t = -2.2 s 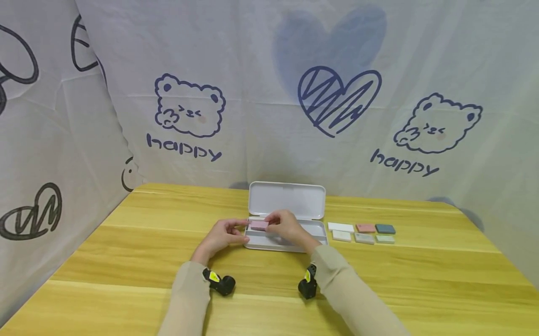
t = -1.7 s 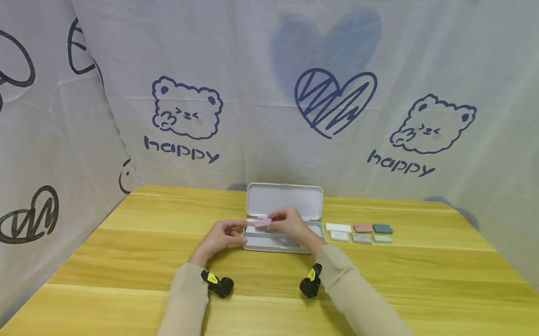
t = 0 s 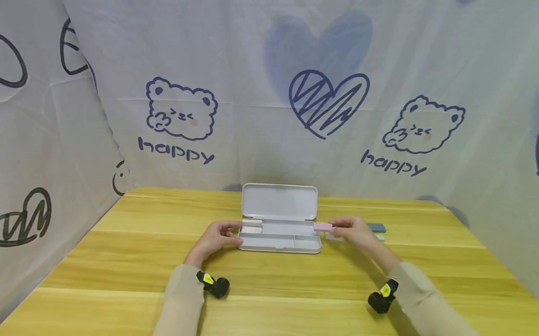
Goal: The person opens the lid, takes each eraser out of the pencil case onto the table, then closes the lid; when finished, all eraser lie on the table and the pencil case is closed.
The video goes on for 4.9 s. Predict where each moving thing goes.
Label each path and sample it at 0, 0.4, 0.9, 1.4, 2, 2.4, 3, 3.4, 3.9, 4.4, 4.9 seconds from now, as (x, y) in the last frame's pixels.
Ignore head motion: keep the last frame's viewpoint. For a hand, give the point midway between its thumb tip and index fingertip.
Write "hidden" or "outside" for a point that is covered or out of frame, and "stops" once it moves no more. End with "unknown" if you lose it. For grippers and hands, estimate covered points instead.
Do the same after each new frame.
light pink eraser: (323, 227) (331, 237) (331, 245) stops
right hand: (325, 224) (333, 234) (333, 242) (333, 242) (335, 237) (329, 231) (312, 225) (297, 220) (276, 218) (264, 219) (260, 222)

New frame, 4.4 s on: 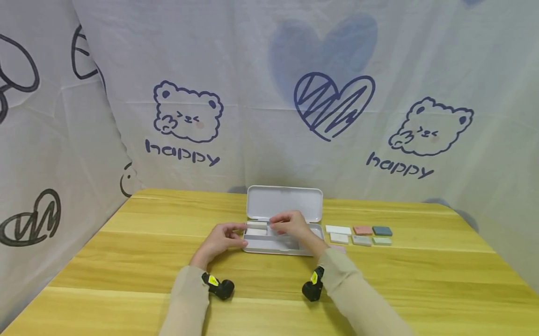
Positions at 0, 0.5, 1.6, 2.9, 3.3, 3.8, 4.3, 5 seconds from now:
off-white eraser: (257, 225) (257, 225) (257, 225) (271, 223) (280, 223) (293, 229) (309, 232) (341, 240)
right hand: (269, 221) (265, 223) (264, 227) (277, 220) (286, 221) (299, 227) (315, 230) (346, 238)

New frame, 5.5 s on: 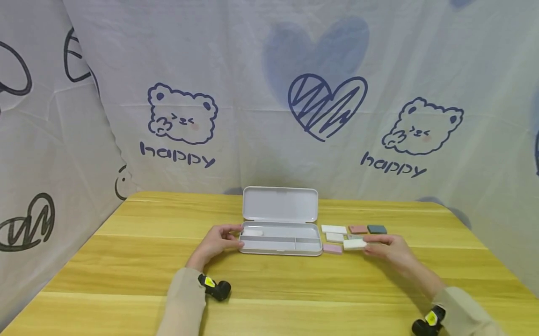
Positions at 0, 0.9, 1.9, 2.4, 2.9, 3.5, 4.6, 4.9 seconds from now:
right hand: (356, 240) (357, 245) (338, 229) (315, 226) (294, 223) (271, 220) (259, 229) (257, 230)

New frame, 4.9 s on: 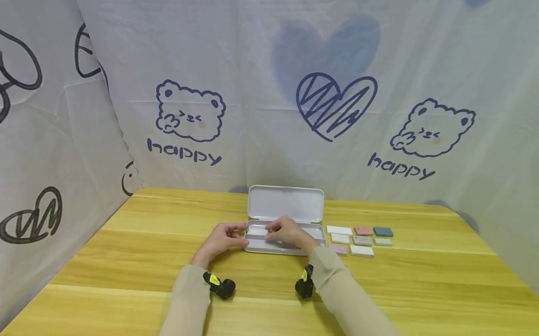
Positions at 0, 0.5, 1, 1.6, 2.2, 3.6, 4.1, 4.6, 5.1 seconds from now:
white eraser: (258, 231) (258, 231) (258, 230) (264, 227) (278, 224) (329, 231) (355, 239) (381, 241) (391, 250)
right hand: (261, 229) (263, 227) (264, 226) (270, 220) (284, 219) (333, 226) (357, 233) (385, 235) (393, 242)

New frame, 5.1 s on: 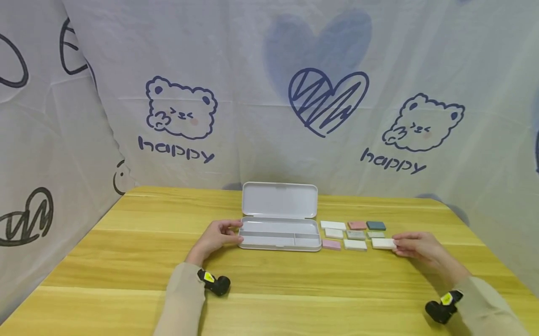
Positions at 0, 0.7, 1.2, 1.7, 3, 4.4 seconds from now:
right hand: (385, 236) (382, 241) (382, 235) (366, 222) (311, 196) (291, 187)

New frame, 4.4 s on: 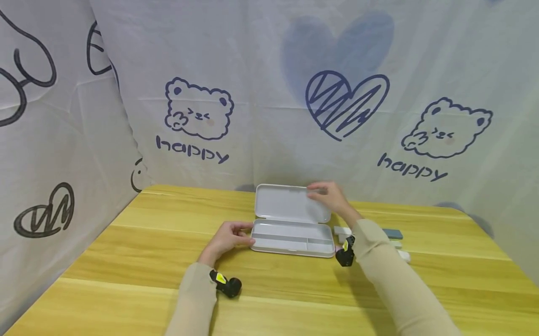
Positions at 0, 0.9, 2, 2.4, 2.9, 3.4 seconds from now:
white hinged pencil case: (293, 220) (292, 222) (290, 234) stops
right hand: (305, 191) (307, 192) (297, 232) stops

